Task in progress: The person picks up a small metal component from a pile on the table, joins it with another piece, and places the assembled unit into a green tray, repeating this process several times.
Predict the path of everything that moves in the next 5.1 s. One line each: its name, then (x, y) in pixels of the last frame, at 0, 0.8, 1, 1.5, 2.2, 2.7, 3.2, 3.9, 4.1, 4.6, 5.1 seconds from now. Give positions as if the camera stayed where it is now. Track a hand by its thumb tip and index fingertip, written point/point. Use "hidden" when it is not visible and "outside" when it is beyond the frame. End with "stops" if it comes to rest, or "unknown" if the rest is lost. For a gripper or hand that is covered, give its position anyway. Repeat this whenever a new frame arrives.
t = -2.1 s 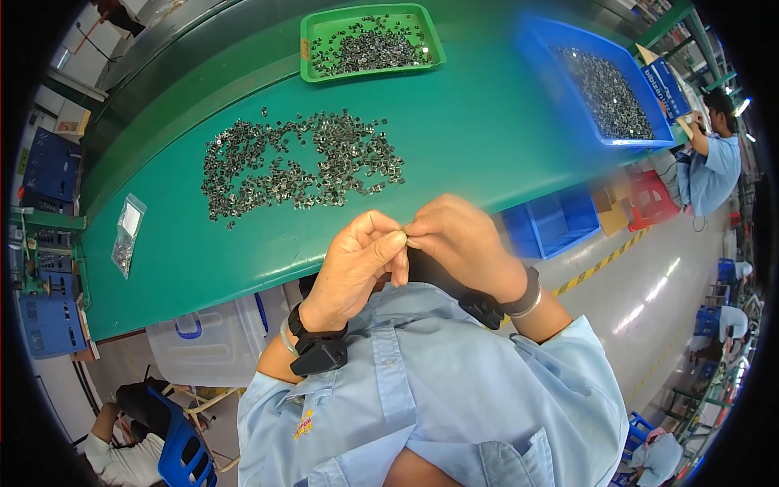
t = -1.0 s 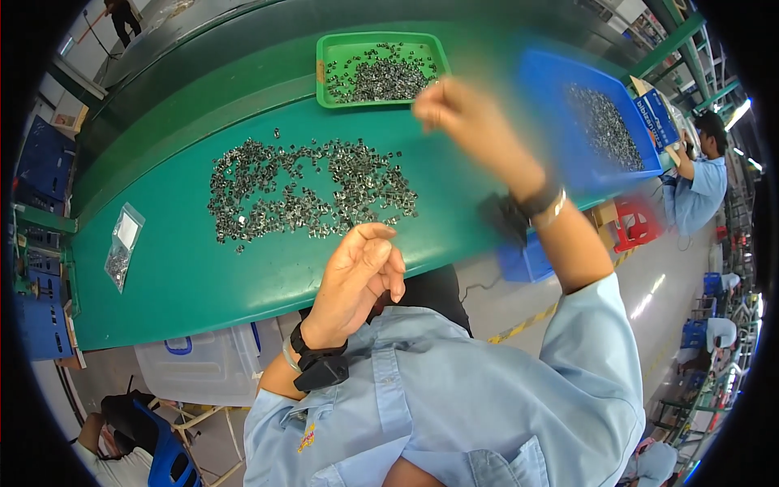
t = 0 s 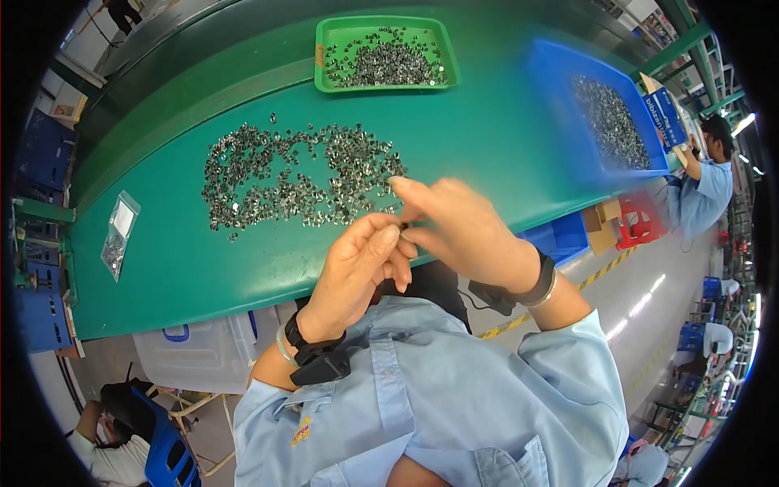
small metal component: (403, 226) (409, 249) (407, 245) (406, 264) (411, 262) hidden hidden hidden hidden hidden hidden
small metal component: hidden hidden hidden hidden hidden hidden (415, 158) (407, 226) (410, 241) (409, 259) (420, 257)
left hand: (390, 231)/(405, 226) (396, 247)/(409, 245) (395, 248)/(404, 247) (394, 258)/(398, 262) (397, 257)/(403, 263) (379, 226)/(392, 224) (375, 229)/(389, 223) (397, 225)/(408, 227) (397, 236)/(408, 240) (396, 254)/(402, 259) (409, 253)/(410, 261)
right hand: (412, 232)/(399, 184) (418, 253)/(419, 240) (418, 252)/(419, 239) (414, 269)/(418, 256) (418, 267)/(422, 257) (423, 172)/(426, 160) (423, 160)/(421, 150) (420, 235)/(422, 222) (421, 246)/(422, 233) (417, 266)/(420, 257) (426, 262)/(430, 255)

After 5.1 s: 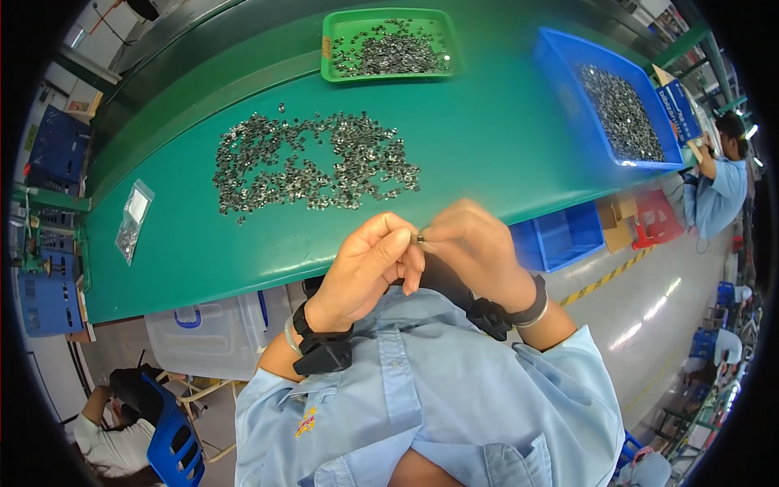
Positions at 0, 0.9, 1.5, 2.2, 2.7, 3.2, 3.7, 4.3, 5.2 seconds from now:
small metal component: hidden hidden (425, 185) (431, 167) (423, 211) (415, 238) (412, 250) hidden hidden
left hand: (408, 234)/(410, 243) (387, 210)/(404, 203) (395, 213)/(411, 207) (396, 166)/(412, 162) (412, 206)/(420, 211) (402, 231)/(404, 238) (395, 241)/(403, 249) (381, 222)/(398, 221) (391, 220)/(406, 221)
right hand: (426, 245)/(430, 237) (413, 67)/(415, 62) (436, 191)/(434, 180) (439, 175)/(443, 166) (430, 218)/(436, 209) (419, 242)/(423, 231) (415, 257)/(420, 247) (425, 111)/(427, 109) (436, 190)/(436, 185)

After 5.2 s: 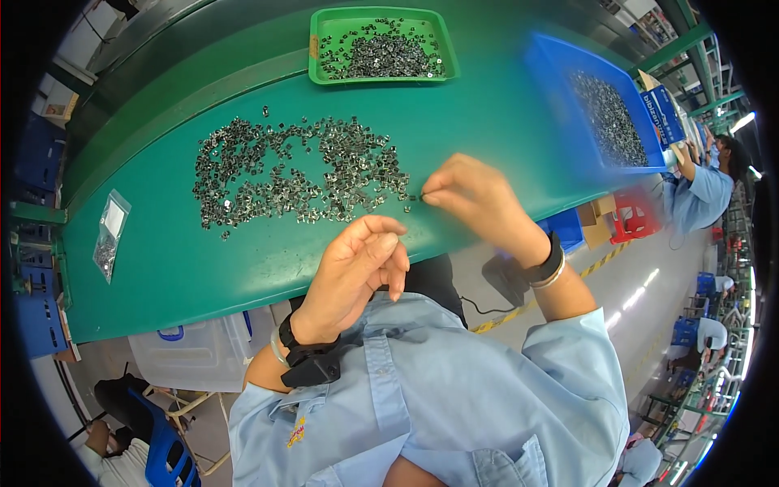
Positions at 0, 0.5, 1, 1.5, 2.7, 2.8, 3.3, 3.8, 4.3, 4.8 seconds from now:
small metal component: (421, 197) (421, 235) (421, 249) (427, 247) hidden hidden hidden hidden hidden hidden
small metal component: hidden hidden hidden hidden hidden hidden (415, 202) (407, 237) stops
left hand: (388, 234)/(403, 234) (405, 235)/(415, 237) (408, 243)/(417, 249) (412, 241)/(416, 246) (366, 224)/(383, 216) (365, 227)/(381, 219) (382, 230)/(396, 222) (392, 234)/(403, 238) (384, 237)/(397, 240) (388, 240)/(403, 238)
right hand: (431, 201)/(431, 195) (427, 240)/(430, 228) (427, 252)/(431, 243) (433, 251)/(438, 241) (418, 65)/(419, 64) (425, 96)/(426, 93) (426, 211)/(426, 199) (417, 245)/(419, 228) (404, 252)/(402, 231) (415, 244)/(417, 233)

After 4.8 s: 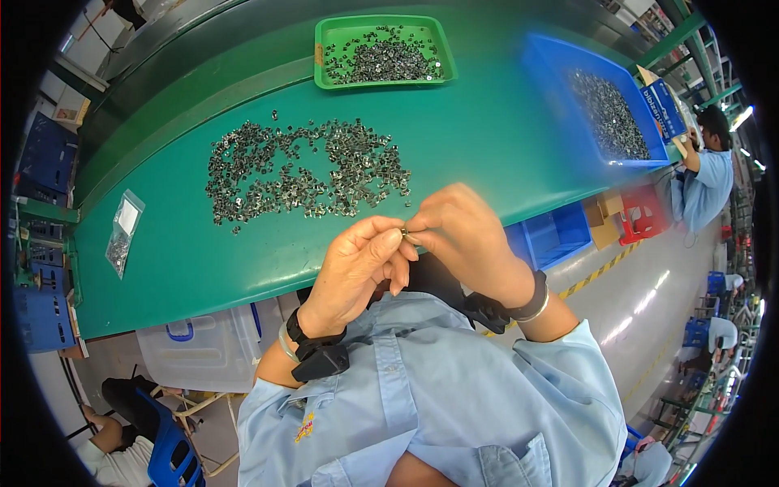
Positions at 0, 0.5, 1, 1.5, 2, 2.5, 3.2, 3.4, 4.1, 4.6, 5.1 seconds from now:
small metal component: (404, 231) (419, 239) (424, 241) hidden hidden hidden hidden hidden hidden hidden hidden
small metal component: hidden hidden hidden hidden (408, 174) (431, 186) (423, 221) (420, 226) (410, 231) (412, 247) (417, 252)
left hand: (390, 232)/(405, 231) (405, 236)/(411, 242) (408, 231)/(417, 240) (378, 206)/(392, 200) (385, 219)/(400, 213) (402, 204)/(417, 202) (413, 221)/(416, 220) (410, 226)/(414, 224) (399, 228)/(409, 232) (397, 239)/(406, 247) (399, 243)/(410, 254)
right hand: (416, 236)/(416, 224) (423, 247)/(426, 233) (427, 249)/(435, 236) (403, 106)/(402, 99) (419, 172)/(419, 165) (438, 193)/(437, 185) (432, 231)/(434, 216) (428, 233)/(432, 219) (418, 238)/(422, 226) (418, 253)/(422, 241) (420, 256)/(427, 246)

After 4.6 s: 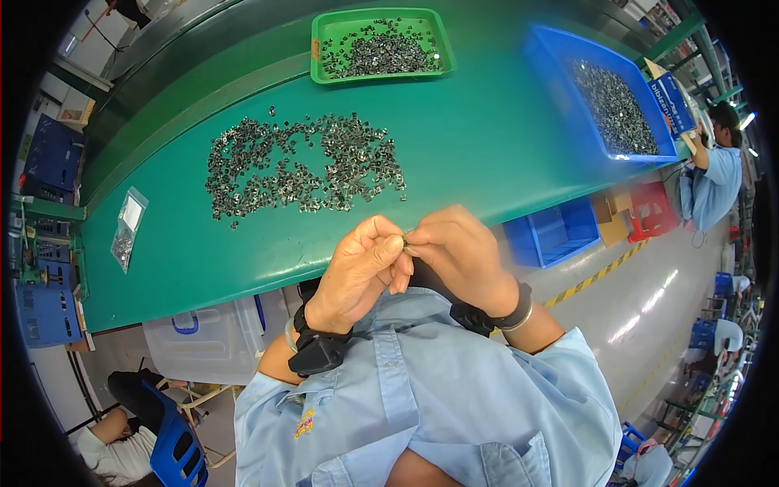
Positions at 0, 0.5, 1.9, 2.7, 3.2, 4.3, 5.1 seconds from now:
small metal component: hidden hidden (392, 136) (406, 240) (418, 249) hidden hidden
left hand: (390, 234)/(399, 242) (391, 238)/(402, 249) (363, 213)/(380, 207) (392, 236)/(400, 241) (401, 244)/(409, 251) (370, 216)/(388, 209) (380, 201)/(395, 197)
right hand: (412, 248)/(415, 236) (414, 252)/(419, 242) (399, 140)/(400, 131) (416, 246)/(418, 236) (424, 256)/(427, 246) (397, 39)/(397, 34) (417, 166)/(414, 155)

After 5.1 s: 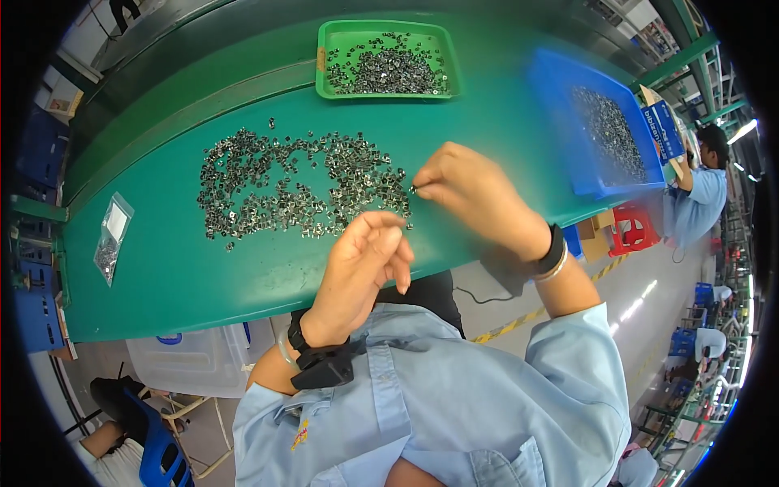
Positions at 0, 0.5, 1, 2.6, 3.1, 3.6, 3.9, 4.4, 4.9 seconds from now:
small metal component: (413, 189) (415, 245) (413, 265) (415, 275) (403, 255) hidden hidden hidden hidden
small metal component: hidden hidden hidden hidden hidden hidden (408, 171) (420, 176) (408, 231)
left hand: (391, 231)/(404, 226) (401, 243)/(412, 243) (398, 260)/(407, 263) (406, 271)/(409, 274) (388, 249)/(397, 255) (369, 235)/(386, 230) (375, 245)/(390, 242) (374, 244)/(388, 239) (396, 232)/(405, 227)
right hand: (427, 195)/(424, 183) (422, 249)/(427, 239) (420, 267)/(424, 259) (416, 279)/(423, 274) (405, 260)/(412, 252) (428, 64)/(430, 54) (418, 171)/(418, 160) (431, 184)/(431, 173) (420, 239)/(421, 226)

